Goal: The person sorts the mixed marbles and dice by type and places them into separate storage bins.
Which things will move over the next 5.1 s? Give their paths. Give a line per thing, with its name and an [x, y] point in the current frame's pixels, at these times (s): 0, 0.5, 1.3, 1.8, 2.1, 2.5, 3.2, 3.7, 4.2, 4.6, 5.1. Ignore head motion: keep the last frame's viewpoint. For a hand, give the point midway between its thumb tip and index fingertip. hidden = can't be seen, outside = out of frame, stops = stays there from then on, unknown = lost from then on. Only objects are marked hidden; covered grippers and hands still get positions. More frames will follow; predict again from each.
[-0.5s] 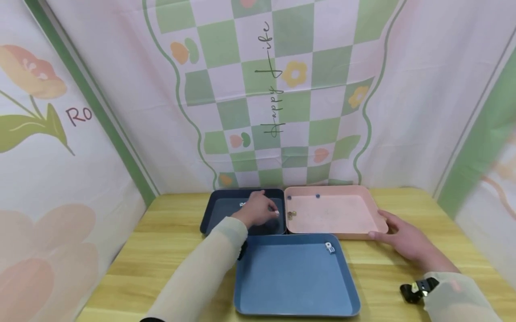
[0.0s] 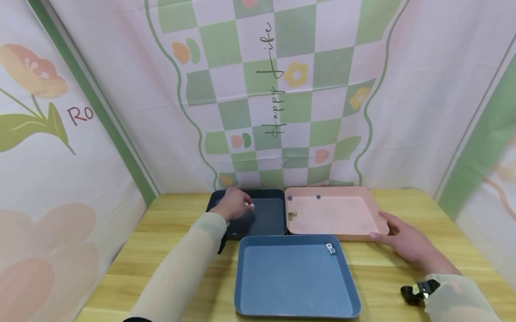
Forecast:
left hand: [264, 208] [255, 207] [251, 206] [272, 209] [309, 224] [340, 247] [343, 251] [343, 253] [343, 257] [342, 258] [338, 247]

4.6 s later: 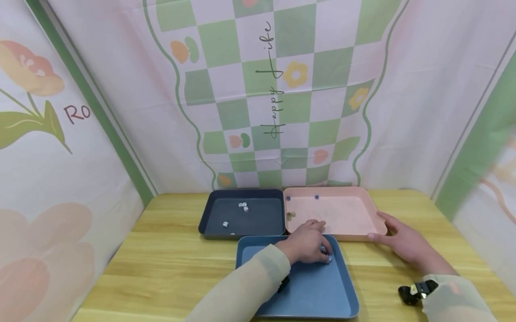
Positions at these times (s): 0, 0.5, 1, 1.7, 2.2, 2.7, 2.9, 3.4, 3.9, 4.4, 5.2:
white die: [330, 259] [325, 246] [294, 224] [240, 202] [229, 203] [229, 215] stops
left hand: [341, 259] [336, 248] [306, 225] [251, 203] [240, 204] [238, 199] [240, 199] [257, 202] [307, 224] [332, 245] [334, 252]

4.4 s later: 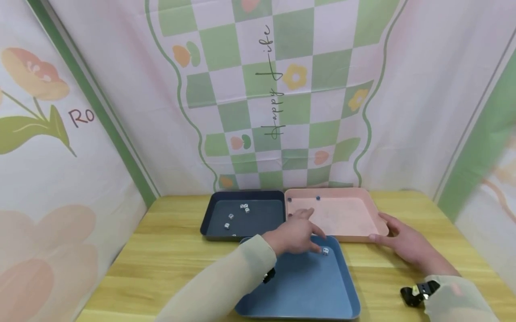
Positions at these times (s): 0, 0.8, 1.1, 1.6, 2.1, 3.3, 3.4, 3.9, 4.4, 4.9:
white die: [326, 250] [326, 250] [326, 255] [326, 257] [327, 254] [279, 212] [275, 211] [252, 205] [249, 215] [249, 215]
left hand: [333, 245] [335, 253] [338, 257] [338, 259] [339, 257] [291, 213] [287, 212] [264, 206] [259, 197] unknown

